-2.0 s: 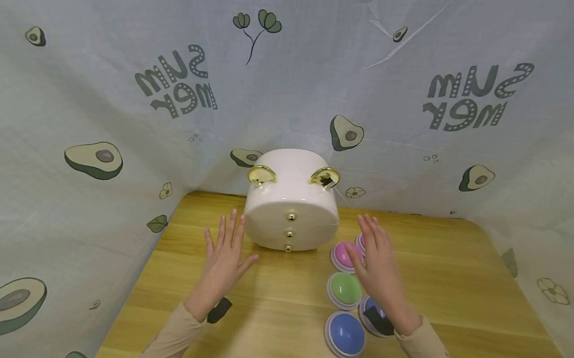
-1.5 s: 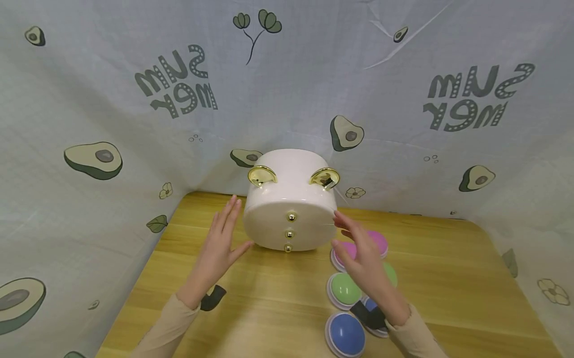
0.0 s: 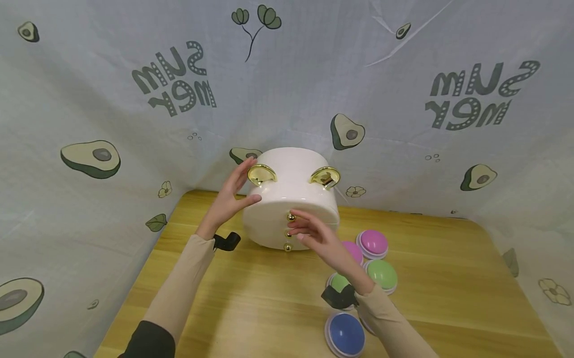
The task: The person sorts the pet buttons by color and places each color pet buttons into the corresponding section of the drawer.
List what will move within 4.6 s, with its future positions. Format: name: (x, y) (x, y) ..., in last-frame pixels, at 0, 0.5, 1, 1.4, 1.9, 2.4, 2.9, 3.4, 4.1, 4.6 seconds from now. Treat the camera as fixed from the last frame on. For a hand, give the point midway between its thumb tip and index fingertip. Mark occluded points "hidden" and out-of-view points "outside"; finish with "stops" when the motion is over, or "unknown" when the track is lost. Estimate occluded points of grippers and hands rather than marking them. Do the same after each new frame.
white drawer with gold knob: (291, 209) (290, 209) (290, 210) (290, 213) (290, 219) (292, 226) (291, 232) (291, 236) stops
right hand: (304, 225) (300, 224) (299, 224) (299, 229) (299, 240) (302, 252) (302, 267) (302, 277) (304, 286) (340, 289)

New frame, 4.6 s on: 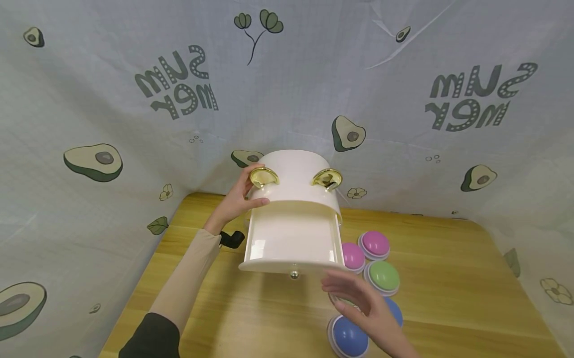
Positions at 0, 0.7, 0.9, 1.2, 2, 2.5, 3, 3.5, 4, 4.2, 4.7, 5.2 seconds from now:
blue pet button: (348, 336) (348, 336) (348, 336) (348, 336) (348, 335) (348, 335) (351, 333) (376, 305) (383, 272) (376, 260) (342, 241) (297, 231)
right hand: (344, 291) (367, 314) (365, 322) (367, 330) (362, 335) (359, 339) (364, 334) (390, 305) (398, 271) (392, 260) (357, 241) (309, 231)

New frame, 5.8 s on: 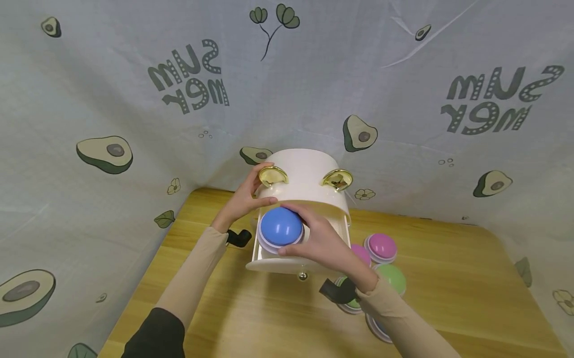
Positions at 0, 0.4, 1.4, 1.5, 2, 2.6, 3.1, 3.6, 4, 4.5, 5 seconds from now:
blue pet button: (281, 230) (278, 231) (280, 245) stops
blue pet button: (381, 328) (381, 328) (381, 328) (381, 328) (381, 328) (381, 328) (381, 328) (381, 328) (381, 328) (390, 319) (390, 319)
right hand: (288, 229) (285, 230) (291, 230) (296, 230) (352, 238) (397, 260) (415, 276) (418, 297) (415, 310) (408, 317) (404, 318)

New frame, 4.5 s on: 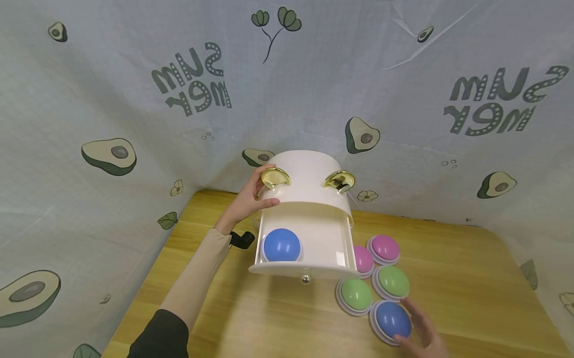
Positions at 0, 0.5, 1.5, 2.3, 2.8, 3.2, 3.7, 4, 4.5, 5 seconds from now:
blue pet button: (391, 321) (391, 321) (400, 320) (418, 290) (423, 273) (416, 260) (399, 250) (382, 244) (346, 237) (334, 233)
right hand: (411, 320) (407, 321) (414, 319) (436, 292) (440, 271) (433, 258) (416, 249) (399, 244) (362, 236) (347, 230)

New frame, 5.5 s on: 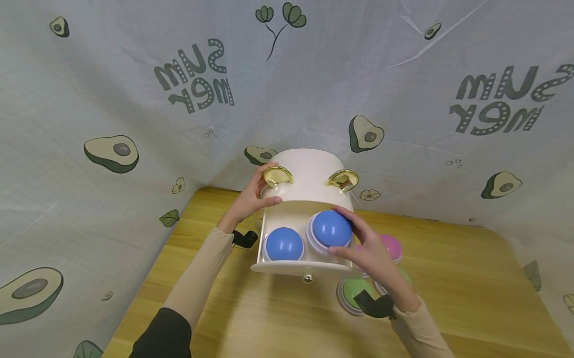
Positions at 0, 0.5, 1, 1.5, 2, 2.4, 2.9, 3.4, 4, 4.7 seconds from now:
right hand: (342, 229) (339, 230) (342, 230) (362, 233) (367, 257) (350, 283) (333, 300) (324, 298) (319, 290) (319, 271)

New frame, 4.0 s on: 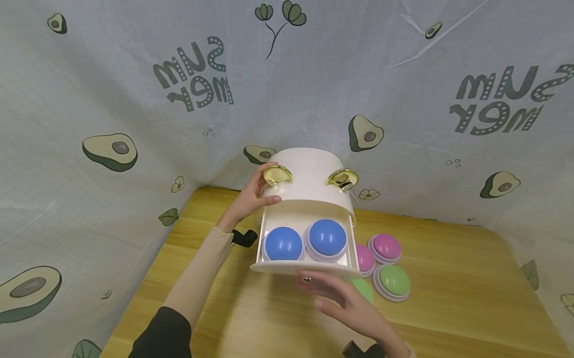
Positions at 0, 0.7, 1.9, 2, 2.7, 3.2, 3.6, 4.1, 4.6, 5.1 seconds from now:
white drawer with gold knob: (306, 240) (306, 234) (305, 221) (305, 220) (305, 214) stops
right hand: (318, 289) (318, 270) (314, 238) (314, 236) (314, 224) (314, 223) (314, 226) (322, 238) (315, 248) (311, 245)

